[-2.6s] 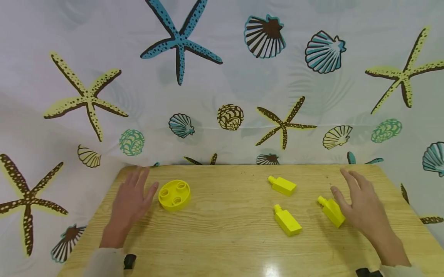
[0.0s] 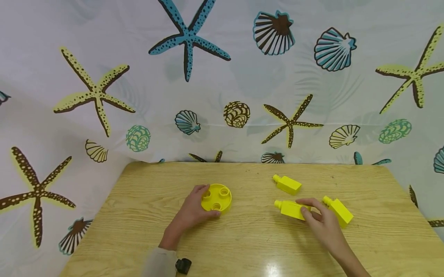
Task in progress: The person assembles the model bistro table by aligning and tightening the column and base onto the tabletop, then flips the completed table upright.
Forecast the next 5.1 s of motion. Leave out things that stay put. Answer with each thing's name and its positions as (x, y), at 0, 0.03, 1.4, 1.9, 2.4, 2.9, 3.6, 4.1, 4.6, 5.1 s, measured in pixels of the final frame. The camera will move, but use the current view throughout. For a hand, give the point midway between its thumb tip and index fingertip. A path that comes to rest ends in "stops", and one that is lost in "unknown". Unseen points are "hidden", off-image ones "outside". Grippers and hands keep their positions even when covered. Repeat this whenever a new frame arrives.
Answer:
round yellow base with three sockets: (216, 199) (217, 199) (244, 214) stops
yellow block leg with threaded tip: (293, 209) (293, 209) (274, 194) (271, 197) (269, 198) (265, 204) (263, 205) (263, 206) (263, 208) (261, 209)
left hand: (205, 192) (206, 193) (228, 204) (229, 203) stops
right hand: (279, 197) (279, 196) (262, 183) (259, 186) (257, 188) (252, 193) (249, 195) stops

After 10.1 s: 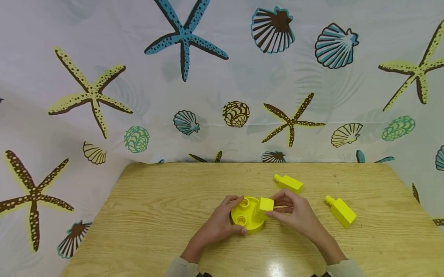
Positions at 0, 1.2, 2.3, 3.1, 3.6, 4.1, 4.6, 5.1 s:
yellow block leg with threaded tip: (264, 208) (265, 211) (264, 211) (265, 211) (265, 211) (259, 212) (256, 213) (252, 213)
yellow block leg with threaded tip: (342, 212) (342, 212) (342, 212) (342, 212) (342, 213) (342, 213) (335, 203) (330, 196)
left hand: (232, 204) (233, 207) (233, 207) (251, 200) (254, 201) (248, 200) (243, 201) (244, 205)
right hand: (252, 200) (251, 202) (253, 199) (307, 187) (313, 197) (313, 197) (309, 188) (302, 184)

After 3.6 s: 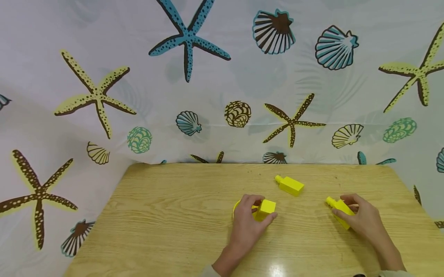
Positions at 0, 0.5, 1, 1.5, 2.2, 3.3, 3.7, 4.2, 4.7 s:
round yellow base with three sockets: (250, 213) (248, 209) (252, 206) (253, 208) (258, 211) stops
yellow block leg with threaded tip: (265, 210) (259, 211) (256, 212) (252, 211) (247, 210) stops
yellow block leg with threaded tip: (342, 213) (342, 213) (335, 203) (330, 196) (308, 198) (288, 201) (281, 206) (277, 207) (275, 209)
left hand: (255, 199) (249, 198) (243, 199) (244, 203) (234, 199) stops
right hand: (313, 197) (314, 197) (309, 188) (302, 184) (287, 187) (273, 188) (266, 194) (261, 197) (259, 199)

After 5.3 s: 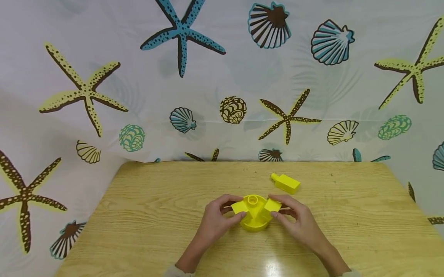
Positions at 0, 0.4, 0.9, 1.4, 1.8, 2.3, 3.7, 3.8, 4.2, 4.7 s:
right hand: (254, 198) (257, 196) (257, 196) (255, 200) (247, 198) (249, 197) (245, 195) stops

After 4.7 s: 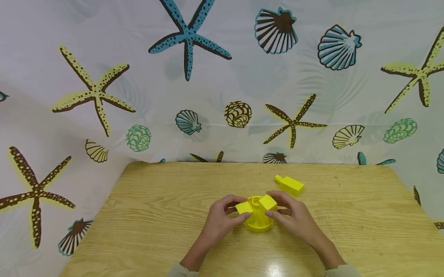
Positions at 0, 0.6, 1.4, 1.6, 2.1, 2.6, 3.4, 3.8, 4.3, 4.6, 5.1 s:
left hand: (235, 200) (235, 200) (234, 200) (235, 200) (235, 200) (235, 200) (235, 201) (235, 200) (235, 200) (236, 200) (253, 205)
right hand: (250, 195) (254, 195) (254, 197) (256, 197) (259, 199) (258, 199) (258, 202) (258, 202) (257, 201) (261, 196) (279, 185)

